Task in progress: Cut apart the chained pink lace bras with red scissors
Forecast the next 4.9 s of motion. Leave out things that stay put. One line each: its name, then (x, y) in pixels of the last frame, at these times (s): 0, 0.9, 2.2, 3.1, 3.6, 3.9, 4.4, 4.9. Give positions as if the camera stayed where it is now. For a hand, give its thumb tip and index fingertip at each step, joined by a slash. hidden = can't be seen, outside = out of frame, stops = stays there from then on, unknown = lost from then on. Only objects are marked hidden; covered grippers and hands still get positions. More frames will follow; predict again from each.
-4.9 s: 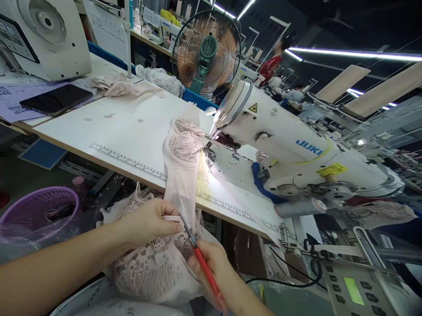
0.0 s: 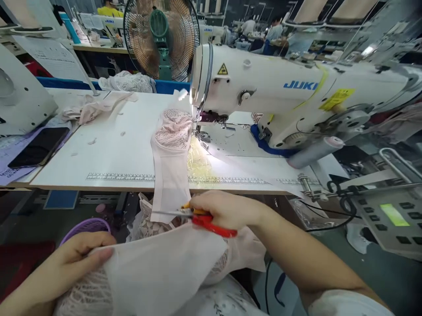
red and orange scissors: (196, 217) (181, 195) (175, 197) (205, 233) (194, 230) (205, 221) (260, 243) (250, 218)
pink lace bra: (145, 272) (177, 248) (176, 245) (161, 245) (160, 248) (170, 255) (200, 266) (200, 259)
left hand: (116, 240)/(114, 259) (175, 218)/(167, 223) (180, 214)/(168, 218) (162, 208)/(160, 215) (162, 208)/(161, 217) (169, 222)/(172, 224) (172, 246)/(181, 241) (175, 252)/(176, 260)
right hand: (198, 226)/(207, 219) (188, 209)/(197, 201) (192, 205)/(196, 203) (203, 255)/(217, 244) (185, 253)/(203, 245) (191, 236)/(202, 235) (238, 235)/(241, 243) (237, 224)/(256, 231)

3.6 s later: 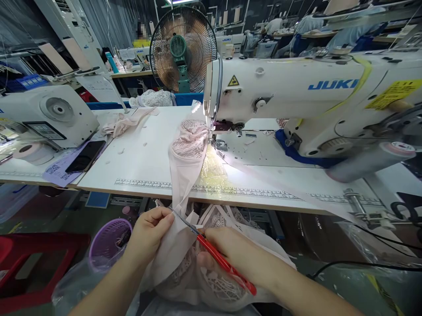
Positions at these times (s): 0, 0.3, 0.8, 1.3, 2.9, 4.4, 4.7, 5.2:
red and orange scissors: (204, 241) (216, 233) (280, 269) (270, 237) (250, 288) (220, 255) (215, 252) (216, 258)
pink lace bra: (170, 255) (179, 263) (209, 281) (209, 274) (190, 288) (182, 269) (180, 268) (177, 271)
left hand: (174, 215)/(173, 224) (179, 230)/(183, 232) (182, 254)/(192, 251) (184, 261)/(186, 270) (184, 244)/(179, 248) (170, 232)/(163, 234) (169, 230)/(163, 232) (162, 237)/(165, 235)
right hand: (194, 264)/(213, 259) (201, 248)/(213, 248) (252, 255)/(256, 264) (254, 242)/(277, 254) (240, 301)/(247, 288) (202, 280)/(214, 251) (207, 266)/(221, 252) (210, 271)/(223, 262)

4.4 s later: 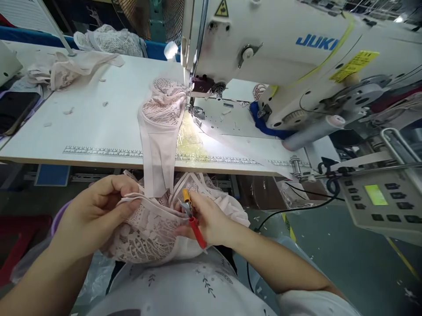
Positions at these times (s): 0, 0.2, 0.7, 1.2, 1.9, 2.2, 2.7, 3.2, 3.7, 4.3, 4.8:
red and orange scissors: (190, 214) (185, 213) (186, 218) (191, 231) (191, 224) (195, 221) (192, 224) (203, 250) (201, 250) (191, 232) (203, 223)
pink lace bra: (150, 233) (148, 232) (146, 235) (140, 245) (147, 244) (157, 245) (162, 238) (158, 257) (152, 254) (148, 245) (183, 236)
left hand: (136, 200)/(127, 203) (136, 198)/(127, 200) (127, 207)/(131, 203) (111, 221)/(116, 224) (123, 223)/(129, 221) (132, 223)/(131, 241) unknown
right hand: (172, 238)/(184, 213) (177, 225)/(191, 212) (179, 229)/(192, 220) (195, 224)/(187, 233) (194, 225)/(196, 229) (186, 240)/(197, 226) (192, 234)/(200, 224) (196, 260)/(211, 245) (192, 259)/(205, 258) (183, 241)/(201, 237) (208, 227)/(220, 223)

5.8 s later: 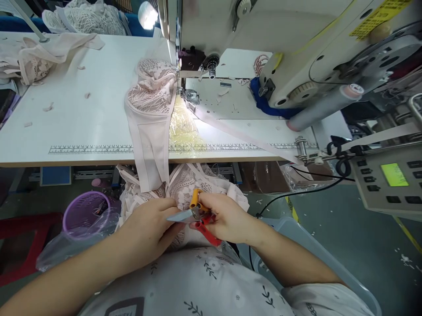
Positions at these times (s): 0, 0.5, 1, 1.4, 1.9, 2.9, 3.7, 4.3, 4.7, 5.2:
red and orange scissors: (197, 216) (193, 228) (202, 227) (202, 225) (206, 227) (226, 203) (253, 206) (201, 165) (197, 163) (201, 195)
pink lace bra: (179, 237) (169, 239) (154, 245) (152, 250) (158, 252) (132, 233) (166, 222) (168, 229) (163, 223) (155, 226)
left hand: (179, 219)/(181, 226) (137, 225)/(161, 218) (120, 235)/(131, 228) (129, 224)/(126, 227) (140, 222)/(136, 223) unknown
right hand: (201, 223)/(210, 214) (202, 227)/(213, 223) (193, 230)/(195, 235) (195, 232)/(192, 235) (197, 233)/(195, 233) (222, 205)/(229, 208) (242, 205)/(244, 207) (177, 179)/(185, 176) (176, 176)/(183, 171) (192, 213)/(211, 197)

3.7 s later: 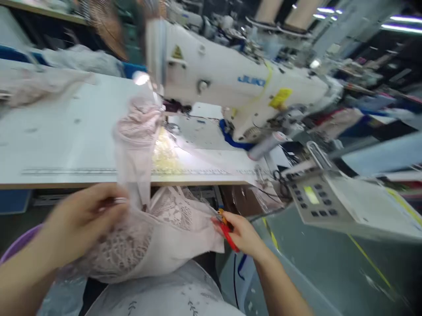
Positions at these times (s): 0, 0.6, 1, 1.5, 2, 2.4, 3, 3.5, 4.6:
red and orange scissors: (224, 226) (176, 187) (173, 185) (177, 216) (177, 218) (177, 217) (161, 232) (164, 228) (164, 234)
pink lace bra: (142, 246) (143, 250) (138, 244) (129, 249) (124, 250) (124, 251) (113, 261) (96, 283) (102, 281)
left hand: (133, 206)/(131, 205) (156, 205)/(158, 196) (156, 204)/(141, 216) (147, 204)/(135, 216) (145, 205)/(135, 214) (143, 205)/(130, 215) (110, 220)/(109, 231) (98, 248)/(104, 254) (111, 251)/(113, 258)
right hand: (215, 226)/(217, 228) (155, 200)/(162, 197) (154, 197)/(162, 193) (167, 234)/(186, 218) (170, 233)/(186, 221) (166, 228)/(183, 225) (148, 252)/(167, 231) (155, 248)/(174, 228) (154, 249)/(177, 232)

